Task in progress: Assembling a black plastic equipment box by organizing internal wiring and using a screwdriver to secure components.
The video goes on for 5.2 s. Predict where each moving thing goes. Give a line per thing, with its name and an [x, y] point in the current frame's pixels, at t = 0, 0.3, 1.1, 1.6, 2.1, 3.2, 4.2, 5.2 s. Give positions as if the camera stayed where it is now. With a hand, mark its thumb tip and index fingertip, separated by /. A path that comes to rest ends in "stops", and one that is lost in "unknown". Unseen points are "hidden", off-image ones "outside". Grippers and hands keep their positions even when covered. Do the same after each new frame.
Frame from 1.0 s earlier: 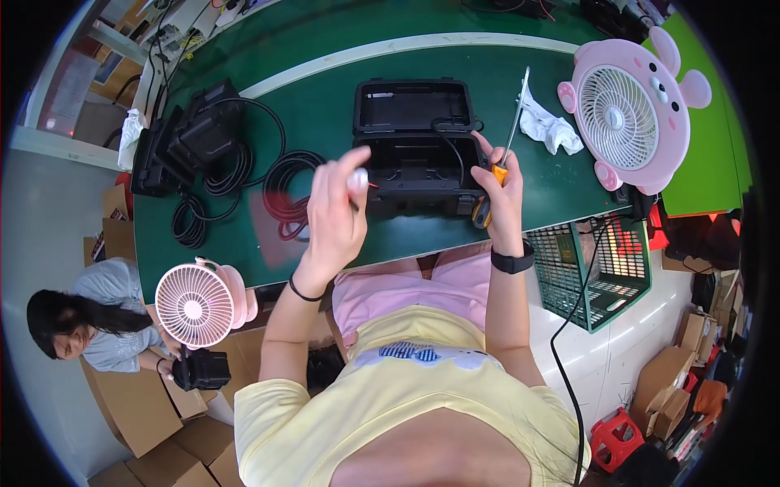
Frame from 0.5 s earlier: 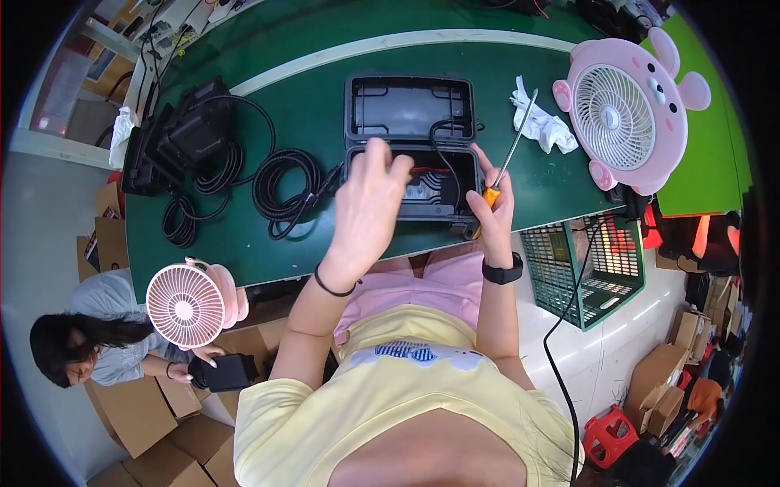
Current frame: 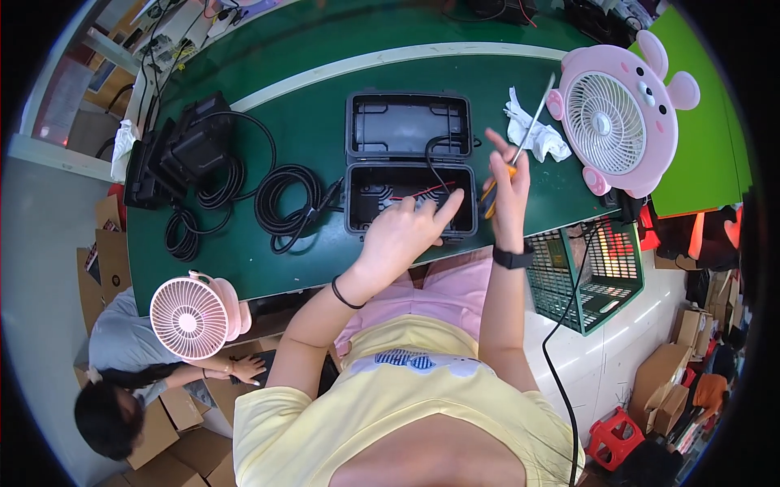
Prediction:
black plastic equipment box: [409, 168] [409, 167] [400, 167] [396, 166] [395, 164] [394, 156] [396, 154] [387, 125]
orange-handled screwdriver: [516, 158] [487, 110] [509, 171] [507, 163] [501, 162] [480, 163] [479, 155] [483, 144]
left hand: [436, 243]/[456, 190] [437, 236]/[453, 201] [402, 218]/[385, 171] [387, 215]/[368, 199] [382, 209]/[353, 205] [370, 188]/[342, 153] [369, 184]/[349, 168] [342, 110]/[325, 98]
right hand: [492, 152]/[503, 160] [462, 119]/[482, 117] [478, 161]/[498, 184] [478, 154]/[496, 176] [475, 152]/[492, 174] [460, 161]/[472, 176] [440, 160]/[450, 152] [464, 140]/[473, 119]

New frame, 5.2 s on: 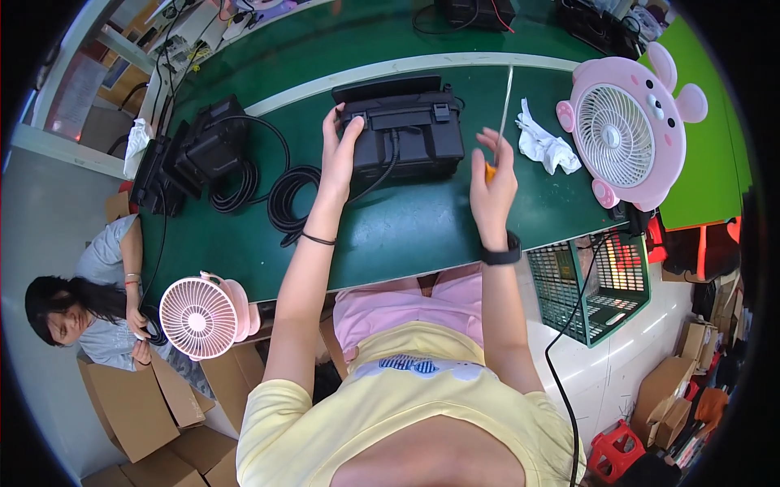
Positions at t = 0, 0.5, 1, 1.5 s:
black plastic equipment box: [402, 134] [402, 131] [395, 119] [394, 116]
orange-handled screwdriver: [496, 156] [495, 180] [452, 198] [439, 197]
left hand: [358, 118]/[341, 105] [419, 126]/[409, 83] [372, 89]/[373, 91] [371, 92]/[373, 91]
right hand: [477, 152]/[487, 131] [489, 205]/[498, 182] [464, 222]/[464, 201] [448, 222]/[449, 196]

